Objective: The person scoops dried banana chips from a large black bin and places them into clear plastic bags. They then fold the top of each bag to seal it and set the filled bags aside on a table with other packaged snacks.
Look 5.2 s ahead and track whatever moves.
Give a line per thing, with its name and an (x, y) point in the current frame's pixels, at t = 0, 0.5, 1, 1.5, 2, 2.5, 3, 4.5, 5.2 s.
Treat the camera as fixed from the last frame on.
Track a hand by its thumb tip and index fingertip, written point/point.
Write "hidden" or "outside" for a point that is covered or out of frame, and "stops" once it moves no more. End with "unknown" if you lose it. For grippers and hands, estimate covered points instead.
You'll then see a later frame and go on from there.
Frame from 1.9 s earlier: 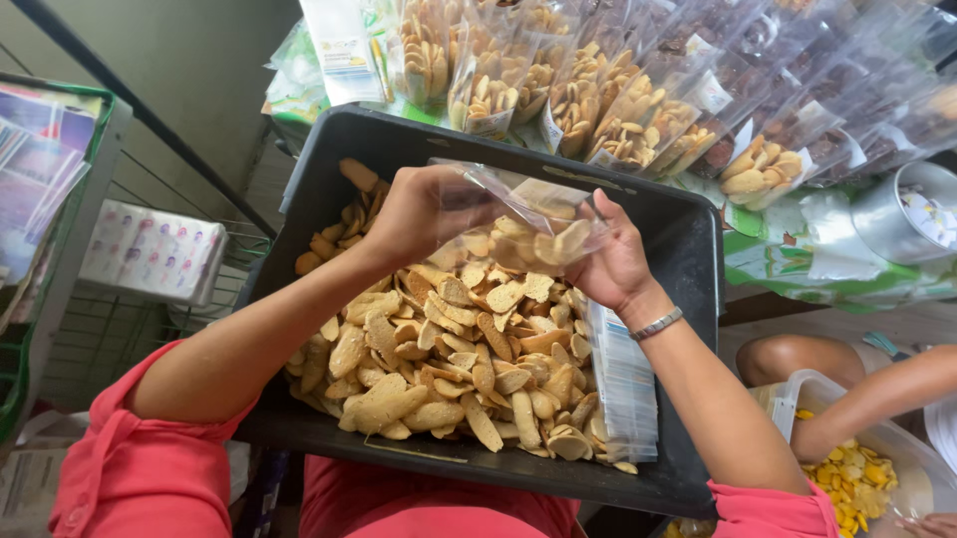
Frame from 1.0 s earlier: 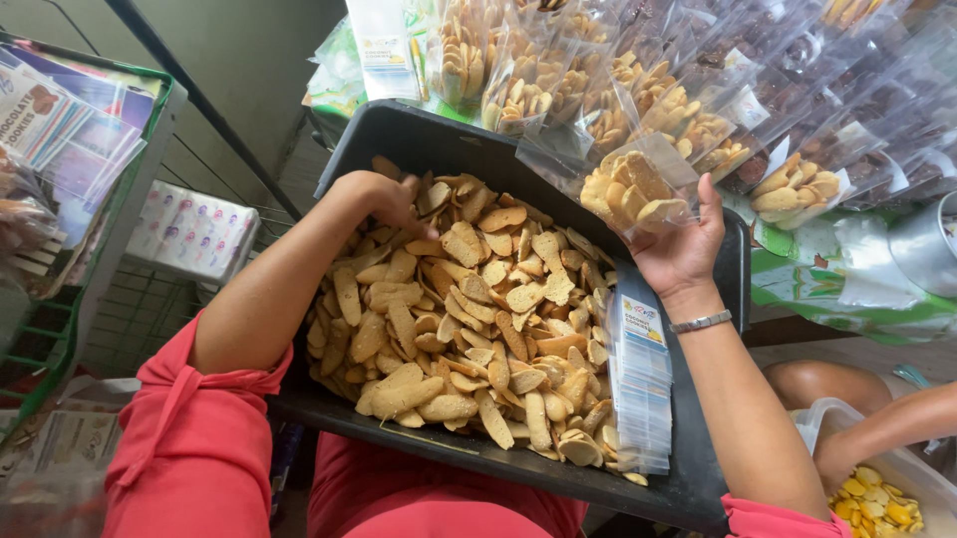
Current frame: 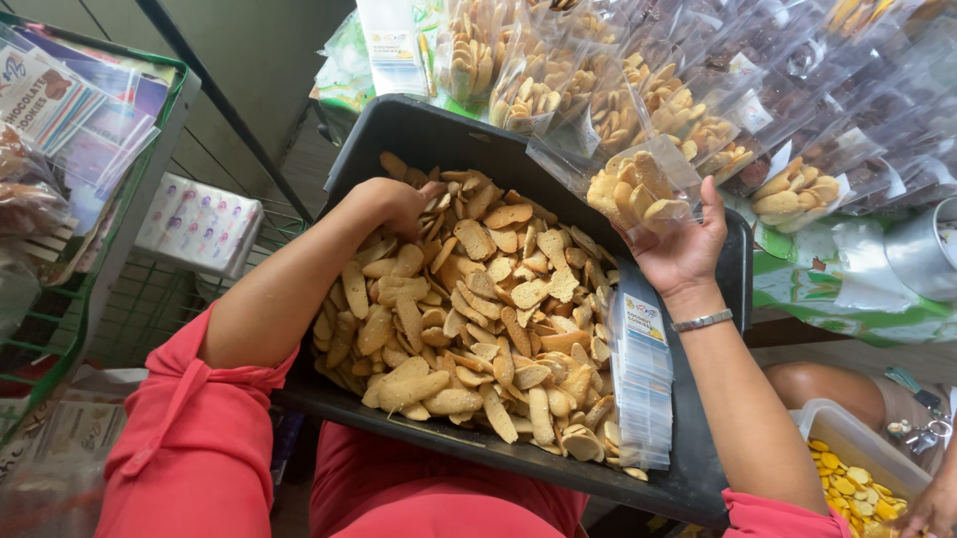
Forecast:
clear plastic bag of chips: (628, 187) (627, 189) (632, 189) (629, 187) (627, 190) (626, 193) (588, 224) (582, 236) (634, 202)
handful of banana chips: (434, 205) (467, 208) (510, 253) (514, 270) (529, 272) (539, 242) (521, 183) (570, 243) hidden
left hand: (417, 247)/(440, 181) (445, 253)/(469, 208) (505, 247)/(511, 241) (495, 274)/(491, 255) (512, 289)/(521, 257) (525, 261)/(542, 241) (510, 197)/(530, 157) (542, 250)/(557, 232) (490, 195)/(501, 183)
right hand: (713, 179)/(653, 165) (714, 181)/(659, 168) (718, 182)/(663, 166) (717, 185)/(665, 168) (715, 189)/(665, 174) (712, 186)/(648, 178) (679, 186)/(598, 200) (676, 199)/(615, 199) (717, 181)/(659, 169)

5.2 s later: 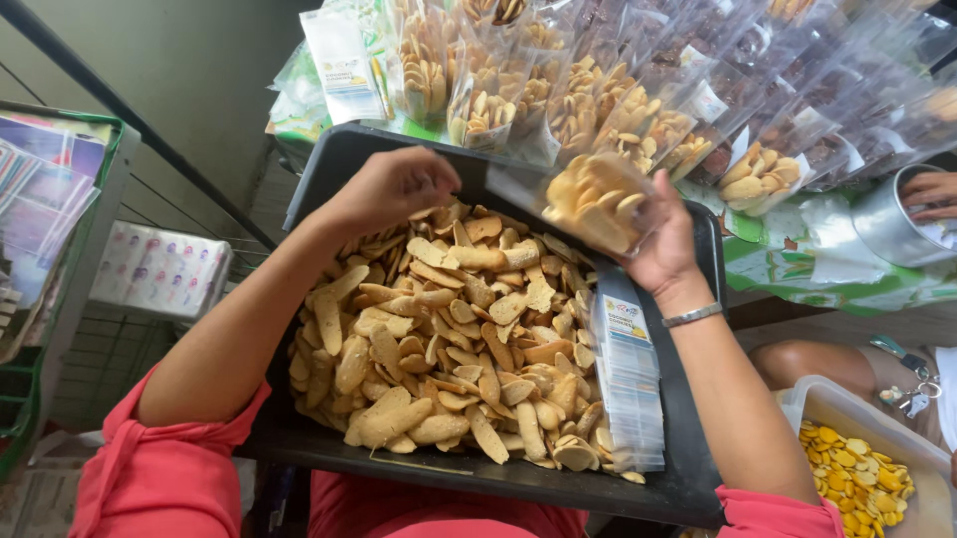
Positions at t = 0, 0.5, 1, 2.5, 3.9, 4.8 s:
clear plastic bag of chips: (591, 199) (590, 189) (588, 189) (575, 201) (542, 247) (534, 242)
handful of banana chips: hidden (453, 243) (478, 276) (461, 165) (536, 247) (533, 242)
left hand: (448, 207)/(458, 193) (445, 245)/(440, 231) (466, 276)/(472, 254) (450, 179)/(473, 137) (506, 246)/(539, 224) (475, 241)/(526, 217)
right hand: (666, 170)/(611, 163) (670, 170)/(617, 162) (667, 171)/(614, 166) (644, 174)/(594, 174) (612, 187)/(552, 211) (597, 205)/(550, 196)

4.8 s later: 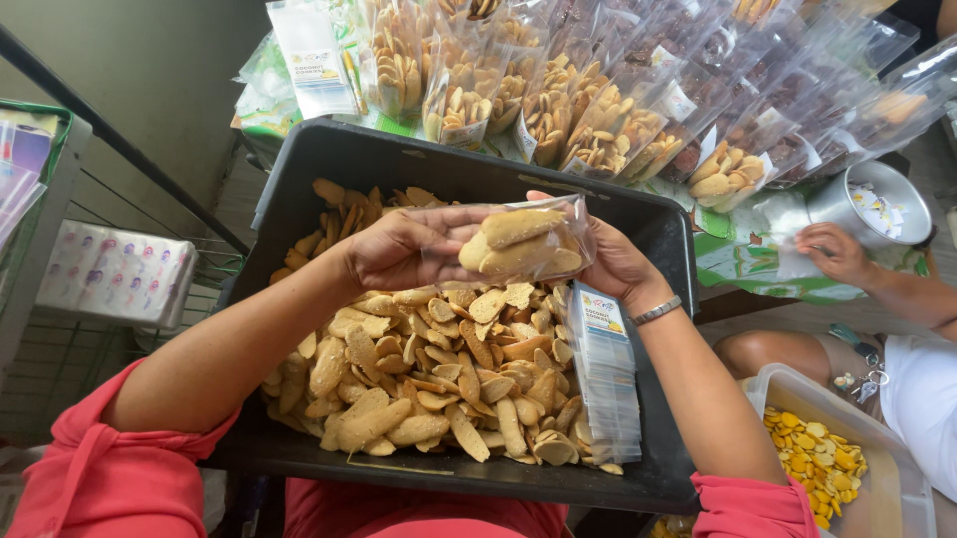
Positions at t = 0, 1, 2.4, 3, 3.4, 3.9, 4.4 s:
clear plastic bag of chips: (517, 242) (495, 250) (499, 260) (494, 260) (503, 262) stops
handful of banana chips: (516, 242) (498, 257) hidden hidden hidden hidden hidden
left hand: (458, 241)/(509, 217) (488, 248)/(498, 240) (465, 281)/(512, 267) (485, 290)/(480, 269) (461, 278)/(489, 281) (463, 289)/(489, 289) (492, 274)/(516, 261)
right hand: (579, 206)/(532, 197) (544, 231)/(516, 216) (552, 235)/(524, 202) (543, 247)/(519, 209) (544, 234)/(526, 207) (541, 236)/(513, 224) (546, 219)/(516, 224)

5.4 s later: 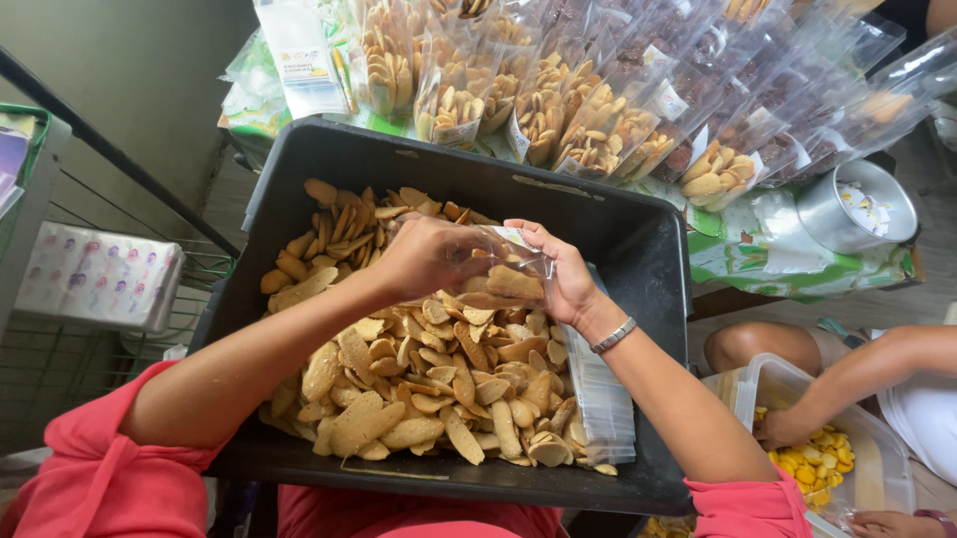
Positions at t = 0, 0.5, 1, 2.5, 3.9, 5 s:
clear plastic bag of chips: (496, 265) (493, 271) (489, 249) (495, 253) (504, 256) (568, 189)
left hand: (492, 268)/(497, 253) (498, 277)/(511, 261) (471, 256)/(477, 248) (472, 273)/(517, 243) (471, 245)/(472, 246) (446, 250)/(452, 248)
right hand: (529, 231)/(506, 224) (527, 231)/(506, 223) (559, 208)/(519, 212) (538, 220)/(516, 203) (551, 213)/(501, 230) (631, 182)/(586, 175)

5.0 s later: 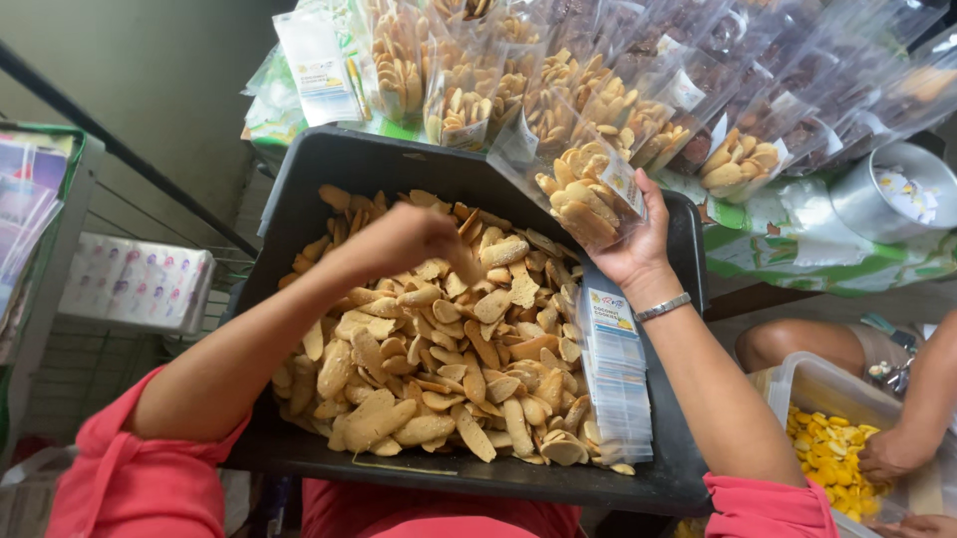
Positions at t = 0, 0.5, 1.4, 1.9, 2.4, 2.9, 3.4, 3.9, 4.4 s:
clear plastic bag of chips: (580, 182) (523, 242) (529, 247) (541, 122) (552, 17) (544, 15) stops
empty clear labelled plastic bag: hidden hidden hidden hidden hidden hidden (514, 259) (472, 205) (487, 210)
single long banana chip: (465, 265) (515, 250) hidden hidden hidden hidden hidden hidden hidden
left hand: (457, 248)/(463, 245) (474, 247)/(495, 228) (496, 272)/(517, 244) unknown
right hand: (644, 172)/(598, 168) (575, 195)/(523, 214) (572, 199)/(517, 210) (560, 215)/(530, 224) (567, 282)/(587, 298) (573, 279)/(571, 273) (538, 258)/(526, 239) (546, 227)/(549, 206) (557, 216)/(567, 191)

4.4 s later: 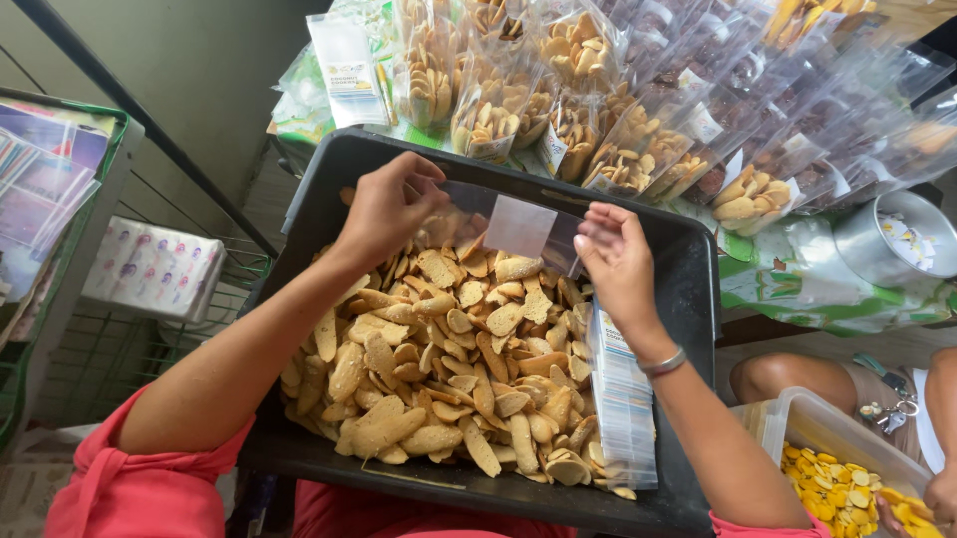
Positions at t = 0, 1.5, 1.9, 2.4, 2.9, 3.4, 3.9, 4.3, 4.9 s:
empty clear labelled plastic bag: (508, 226) (531, 259) (543, 258) (538, 263) (568, 231) (522, 266) (499, 277) (451, 304) (454, 306)
left hand: (441, 193)/(433, 176) (500, 279)/(501, 286) (520, 327)/(500, 313) (482, 257)/(480, 249) (512, 294)/(539, 253) (531, 302)/(576, 256) (538, 304)/(539, 256) (522, 340)/(527, 308) (527, 338)/(540, 295)
right hand: (577, 236)/(589, 212) (512, 300)/(507, 255) (521, 291)/(522, 278) (530, 291)/(521, 287) (518, 310)/(500, 264) (465, 369)/(438, 326) (463, 417)/(427, 404) (570, 237)/(526, 226) (583, 240)/(529, 225)

